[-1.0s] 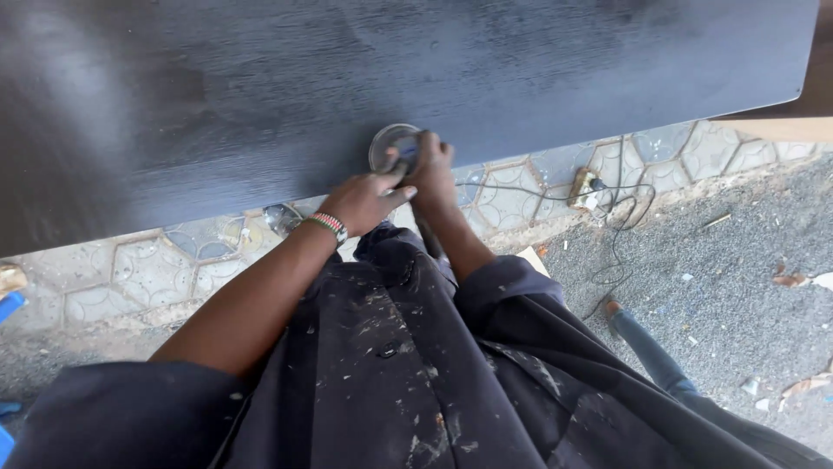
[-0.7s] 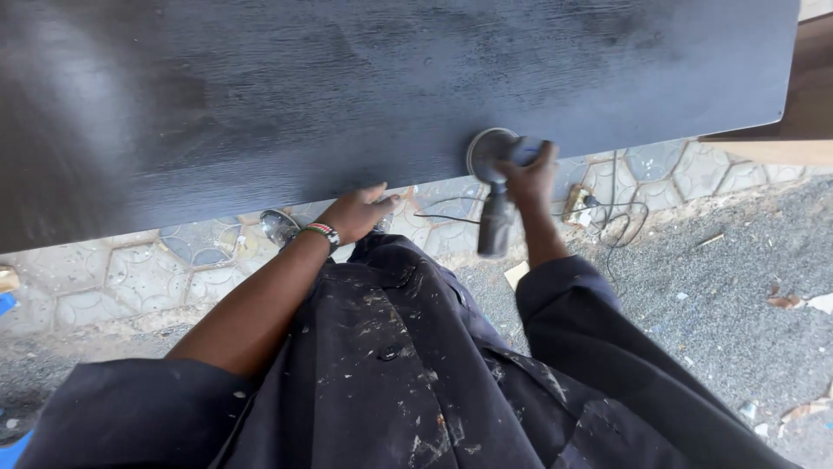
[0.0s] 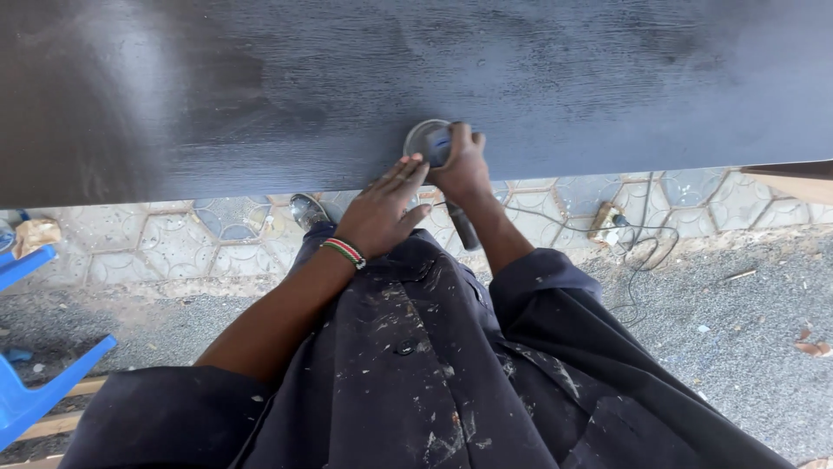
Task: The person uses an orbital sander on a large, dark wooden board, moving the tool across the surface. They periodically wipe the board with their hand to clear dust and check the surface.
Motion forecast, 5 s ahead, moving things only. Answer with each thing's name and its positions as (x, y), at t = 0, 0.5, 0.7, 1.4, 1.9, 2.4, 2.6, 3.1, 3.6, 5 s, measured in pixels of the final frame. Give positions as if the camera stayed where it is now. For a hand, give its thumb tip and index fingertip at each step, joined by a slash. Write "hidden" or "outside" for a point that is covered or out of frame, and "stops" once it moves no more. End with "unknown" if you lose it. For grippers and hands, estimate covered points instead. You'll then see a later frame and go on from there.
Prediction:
orbital sander: (436, 146) (417, 153) (454, 151) (489, 160) (353, 168) (324, 171) (348, 168) (348, 144) (333, 134) (319, 125)
left hand: (428, 204)/(423, 163) (446, 198)/(419, 169) (492, 196)/(465, 166) (491, 217)/(500, 177) (346, 239)/(351, 190) (316, 234)/(325, 190) (326, 201)/(341, 184) (324, 202)/(326, 177) (256, 2)/outside (117, 148)/(94, 139)
right hand: (427, 173)/(450, 131) (411, 173)/(424, 141) (452, 165)/(471, 140) (483, 176)/(506, 146) (355, 188)/(361, 155) (328, 186)/(338, 155) (345, 189)/(367, 148) (341, 155)/(376, 125) (325, 149)/(363, 126) (312, 144)/(347, 106)

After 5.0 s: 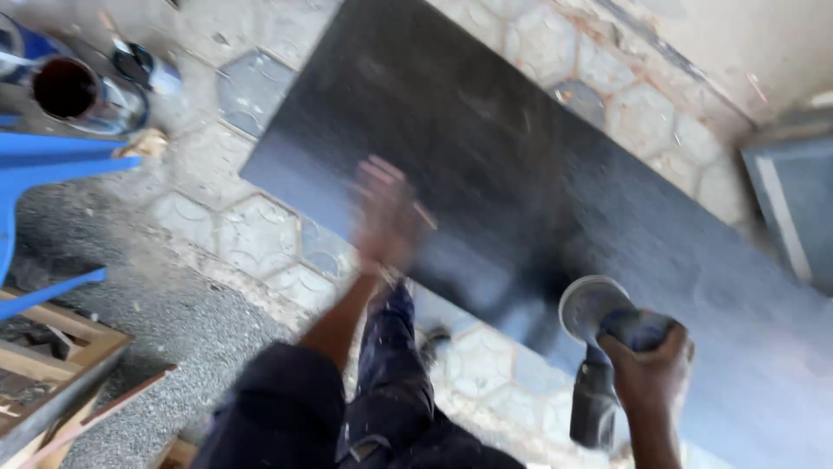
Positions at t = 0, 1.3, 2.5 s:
orbital sander: (616, 326) (532, 330) (545, 301)
left hand: (396, 199)/(382, 177) (343, 71)/(321, 30) outside
right hand: (607, 343)/(656, 331) (509, 354)/(574, 342) (519, 328)/(585, 315)

